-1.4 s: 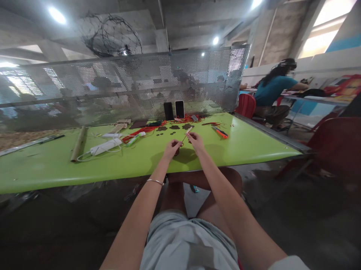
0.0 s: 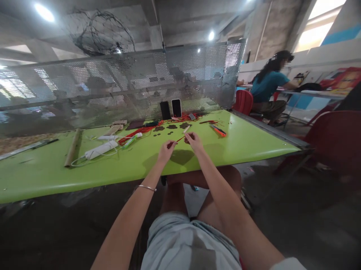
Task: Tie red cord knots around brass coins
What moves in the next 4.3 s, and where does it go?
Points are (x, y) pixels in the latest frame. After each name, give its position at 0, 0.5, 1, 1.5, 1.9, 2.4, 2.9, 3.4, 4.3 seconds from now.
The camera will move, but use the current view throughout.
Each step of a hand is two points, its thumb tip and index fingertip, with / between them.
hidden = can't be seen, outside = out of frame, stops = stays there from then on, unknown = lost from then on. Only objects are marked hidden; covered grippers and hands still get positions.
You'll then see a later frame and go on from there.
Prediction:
brass coin charm with red knotted cord: (174, 143) (171, 140) (183, 131) (181, 136) (184, 136) (174, 138) (178, 143) stops
left hand: (177, 143)/(178, 144) (175, 140)/(175, 142) (187, 131)/(186, 135) (185, 134)/(186, 137) (187, 135)/(188, 136) (178, 135)/(178, 141) (180, 141)/(181, 146) stops
right hand: (186, 133)/(185, 135) (178, 139)/(176, 140) (192, 129)/(193, 135) (193, 131)/(194, 137) (189, 135)/(188, 135) (179, 137)/(181, 142) (182, 141)/(183, 144) (181, 139)/(182, 143) (183, 143)/(184, 145)

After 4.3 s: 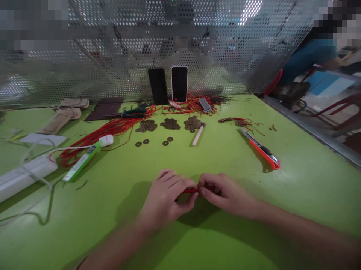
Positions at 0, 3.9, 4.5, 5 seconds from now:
brass coin charm with red knotted cord: (189, 191) (183, 191) stops
left hand: (196, 194)/(197, 191) (192, 190)/(191, 195) (192, 187)/(189, 196) (188, 185)/(188, 195)

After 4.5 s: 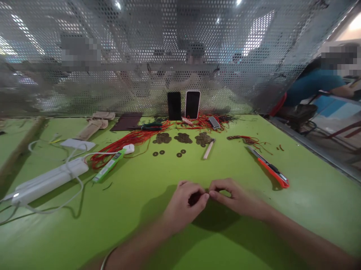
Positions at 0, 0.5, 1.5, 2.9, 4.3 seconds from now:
brass coin charm with red knotted cord: (196, 197) (196, 196) (194, 186) (190, 184) (201, 200)
left hand: (207, 195)/(204, 203) (203, 193)/(202, 202) (198, 187)/(201, 188) (197, 184)/(198, 188) (210, 203)/(208, 205)
right hand: (208, 193)/(212, 200) (213, 186)/(218, 195) (220, 171)/(224, 182) (216, 180)/(218, 191) (210, 199)/(208, 196)

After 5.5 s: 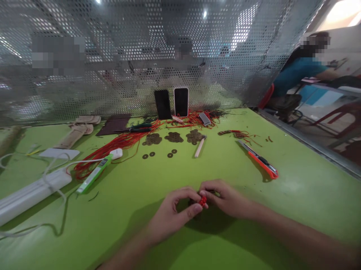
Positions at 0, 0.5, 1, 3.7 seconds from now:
brass coin charm with red knotted cord: (202, 202) (198, 193) (218, 159) (240, 134)
left hand: (203, 207)/(207, 207) (199, 196)/(200, 189) (196, 198)/(198, 196) unknown
right hand: (197, 194)/(202, 205) (210, 177)/(215, 189) (223, 147)/(225, 156) (246, 157)/(254, 158)

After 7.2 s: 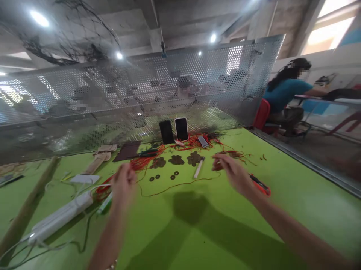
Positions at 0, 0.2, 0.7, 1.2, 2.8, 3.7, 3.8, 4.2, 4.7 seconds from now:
single red cord strand: (178, 185) (184, 183) (180, 184) (182, 183) (192, 177) (202, 182) stops
left hand: (132, 165)/(129, 173) (175, 189)/(176, 191) (186, 203)/(187, 206) (184, 203)/(180, 206) (155, 182)/(152, 179) (195, 208)/(194, 206) (194, 209)/(194, 207) (194, 210)/(193, 209) (194, 214)/(195, 213)
right hand: (222, 160)/(214, 160) (189, 195)/(185, 193) (193, 213)/(194, 214) (186, 221)/(186, 228) unknown

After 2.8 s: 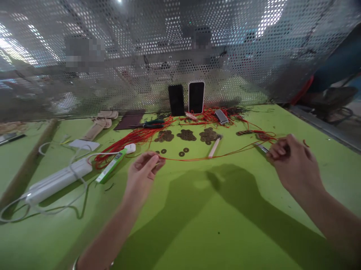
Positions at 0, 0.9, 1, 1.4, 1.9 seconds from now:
single red cord strand: (209, 157) (222, 165) stops
left hand: (158, 158)/(155, 155) (210, 196)/(208, 192) (208, 196)/(207, 194) (207, 197)/(205, 195) (207, 201)/(207, 200)

